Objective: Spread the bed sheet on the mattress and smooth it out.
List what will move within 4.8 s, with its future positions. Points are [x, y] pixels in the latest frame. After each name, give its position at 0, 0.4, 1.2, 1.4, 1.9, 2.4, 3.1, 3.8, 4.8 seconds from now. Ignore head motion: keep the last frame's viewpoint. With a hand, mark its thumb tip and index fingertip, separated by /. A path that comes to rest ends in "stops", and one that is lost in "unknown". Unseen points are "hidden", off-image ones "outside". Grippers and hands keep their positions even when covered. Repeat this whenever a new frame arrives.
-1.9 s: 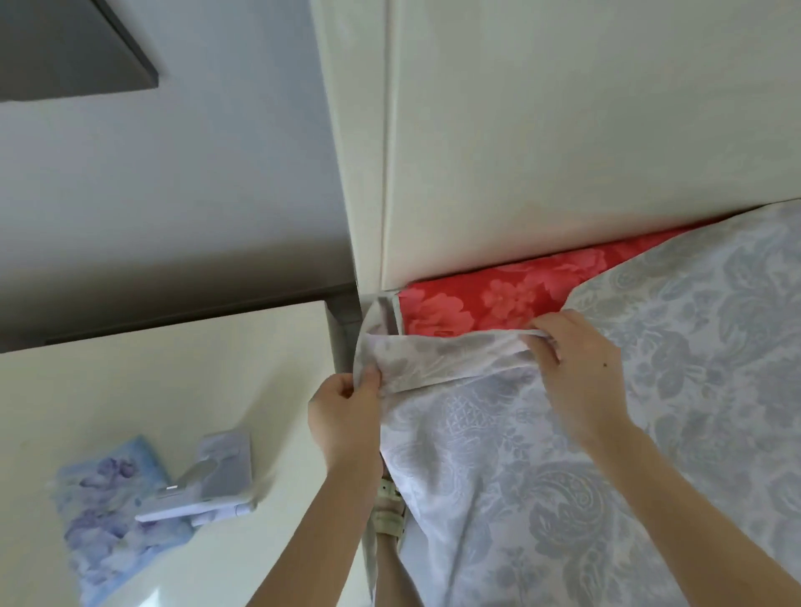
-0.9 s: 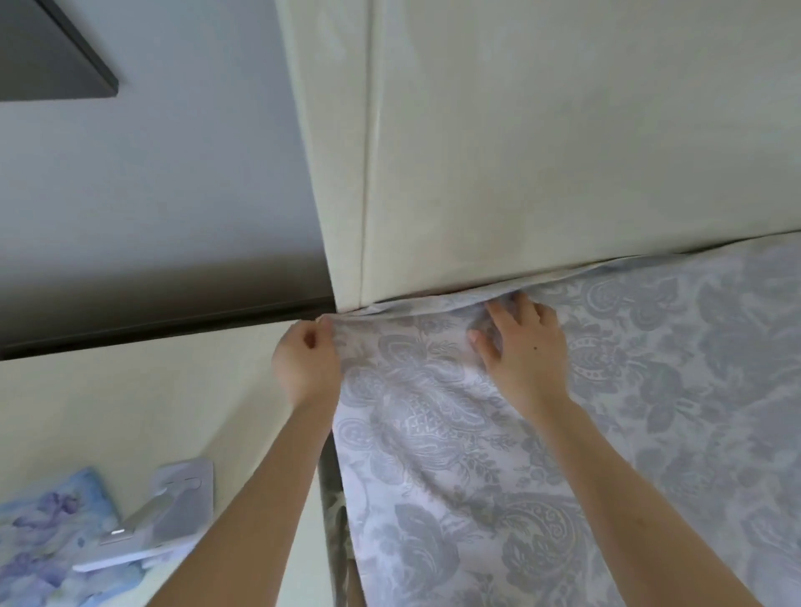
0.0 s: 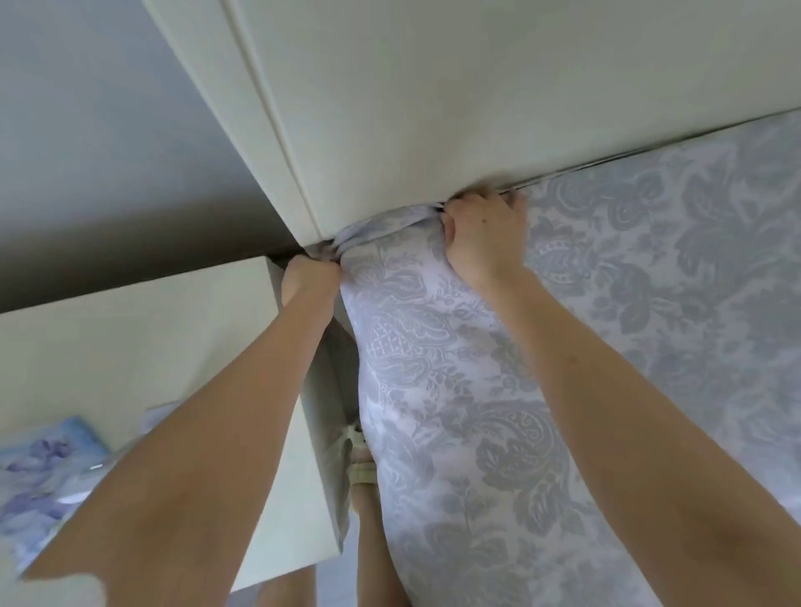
gray floral bed sheet: [588, 338] [629, 418] outside outside outside outside outside outside outside
left hand: [327, 267]/[326, 267] [352, 416]/[343, 388] outside outside outside [363, 579]/[359, 594] outside outside outside
right hand: [453, 227]/[452, 235] [547, 479]/[538, 470] outside outside outside outside outside outside outside

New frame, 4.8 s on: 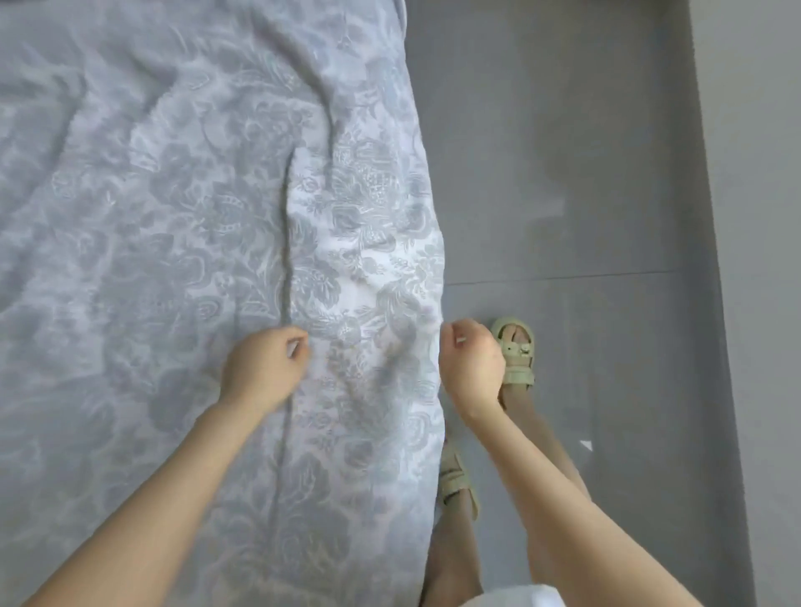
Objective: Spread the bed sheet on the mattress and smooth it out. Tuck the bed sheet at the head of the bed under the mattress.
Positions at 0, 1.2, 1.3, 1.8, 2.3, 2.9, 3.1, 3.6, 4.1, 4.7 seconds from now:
gray floral bed sheet: [213, 288] [213, 288] [213, 288] [276, 45] outside [266, 28] outside outside [121, 428] [121, 428]
left hand: [300, 339]/[303, 333] [324, 49]/[317, 68] outside/[309, 1] outside/[330, 4] outside outside/[302, 4] outside outside outside outside
right hand: [451, 324]/[445, 333] [441, 86]/[447, 95] [427, 57]/[443, 73] outside/[419, 9] outside [378, 11]/[375, 23] outside outside outside [303, 498]/[380, 381]

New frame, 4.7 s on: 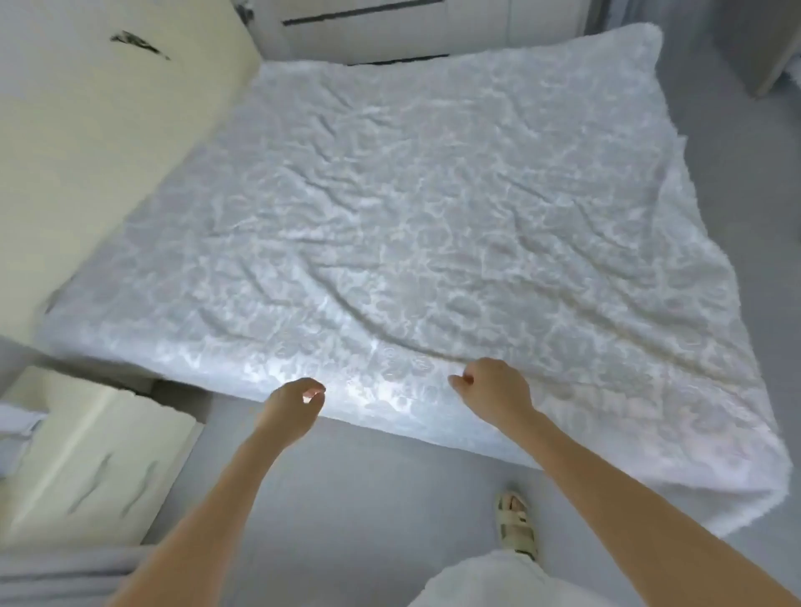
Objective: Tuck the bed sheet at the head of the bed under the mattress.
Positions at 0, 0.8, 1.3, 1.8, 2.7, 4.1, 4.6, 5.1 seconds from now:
gray floral bed sheet: [438, 250] [438, 250] [438, 250] [438, 250] [84, 299] [44, 278] [45, 279] [66, 269]
left hand: [319, 391]/[327, 388] outside/[10, 365] outside outside [37, 347]/[63, 336] outside/[2, 312] [6, 310]/[24, 298] [14, 308]/[40, 301]
right hand: [455, 373]/[481, 392] [114, 289]/[122, 281] [15, 277]/[20, 273] [28, 295]/[33, 299] [31, 315]/[45, 322] [23, 298]/[31, 296] [2, 279]/[8, 283] [17, 275]/[44, 282]

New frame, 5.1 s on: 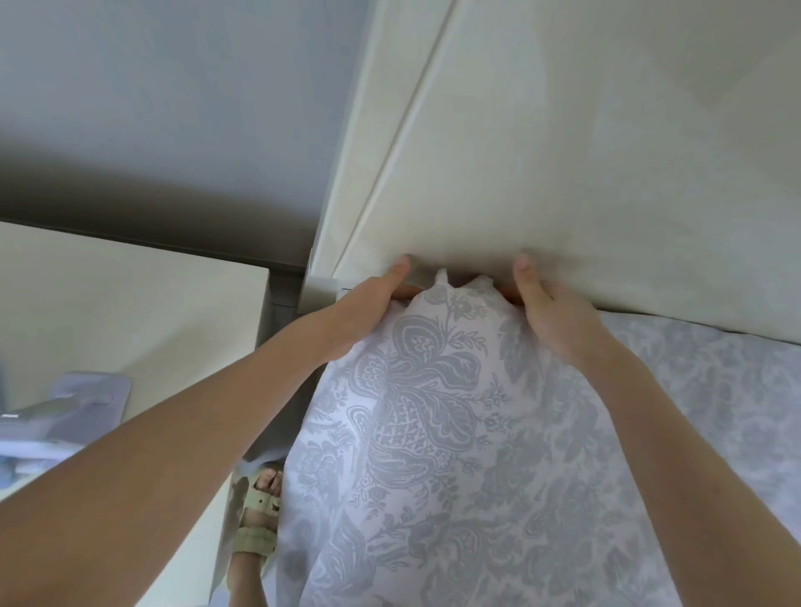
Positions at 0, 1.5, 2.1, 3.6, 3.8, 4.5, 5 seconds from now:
gray floral bed sheet: [551, 451] [562, 491] [507, 443] [492, 442] [485, 451] [473, 478] [465, 472]
left hand: [408, 257]/[439, 301] [419, 309]/[480, 347] [366, 284]/[409, 319] [350, 283]/[351, 310] [312, 318]/[321, 323] [315, 428]/[335, 453] [290, 459]/[318, 480]
right hand: [517, 256]/[496, 288] [496, 349]/[492, 345] [387, 261]/[375, 290] [446, 295]/[437, 299] [384, 303]/[385, 298] [305, 402]/[347, 398] [311, 404]/[341, 395]

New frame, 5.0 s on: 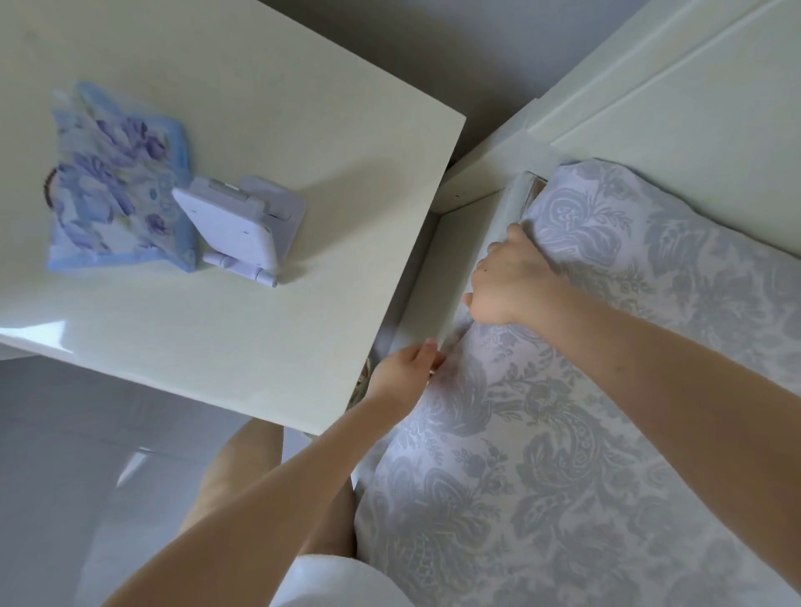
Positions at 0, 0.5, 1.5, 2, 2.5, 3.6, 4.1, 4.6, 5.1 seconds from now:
gray floral bed sheet: [588, 413] [562, 433] [537, 439] [558, 445] [563, 433] [541, 459] [545, 461] [527, 481] [547, 502]
left hand: [432, 337]/[449, 367] [407, 392]/[412, 415] [434, 345]/[463, 351] [405, 375]/[437, 388] [410, 348]/[461, 397] [375, 471]/[398, 479] [388, 475]/[415, 489] [375, 487]/[410, 510] [359, 513]/[390, 537]
right hand: [464, 290]/[491, 292] [442, 322]/[462, 328] [435, 309]/[460, 323] [422, 327]/[473, 328] [412, 314]/[479, 339] [364, 472]/[414, 457] [364, 464]/[418, 445] [363, 450]/[424, 451] [387, 430]/[445, 429]

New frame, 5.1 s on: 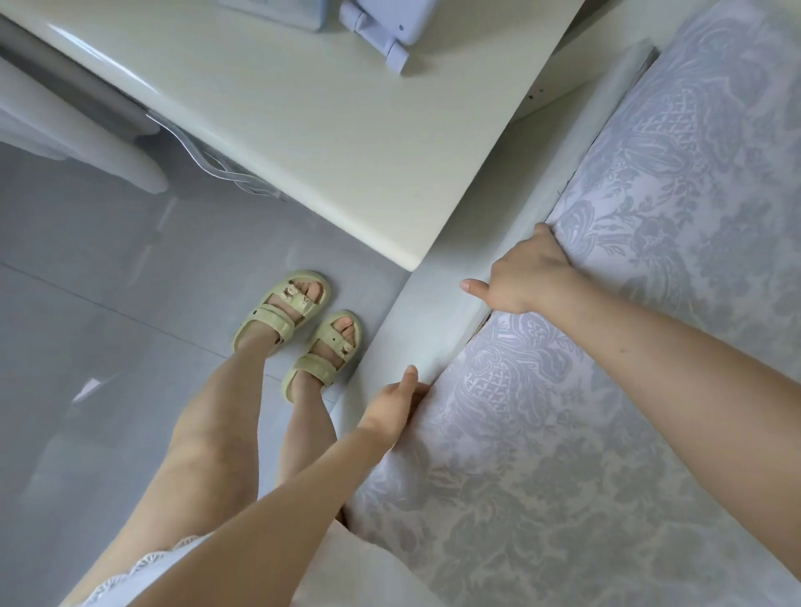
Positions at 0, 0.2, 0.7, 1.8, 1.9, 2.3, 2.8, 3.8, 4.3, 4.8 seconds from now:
gray floral bed sheet: [626, 350] [619, 353] [575, 423] [486, 537] [485, 538] [488, 522] [502, 503] [490, 551] [434, 585] outside
left hand: [414, 366]/[441, 394] [374, 397]/[392, 429] [366, 446]/[384, 457] [369, 445]/[405, 470] [360, 440]/[398, 471] [392, 438]/[431, 489] [391, 445]/[422, 491] [306, 521]/[330, 537] [296, 549]/[320, 559] [292, 551]/[323, 591]
right hand: [463, 279]/[515, 293] [448, 309]/[467, 319] [376, 426]/[405, 419] [374, 440]/[426, 468] [372, 436]/[429, 469] [364, 443]/[416, 459] [362, 421]/[423, 447] [323, 485]/[368, 490] [289, 545]/[340, 529] [292, 540]/[345, 563]

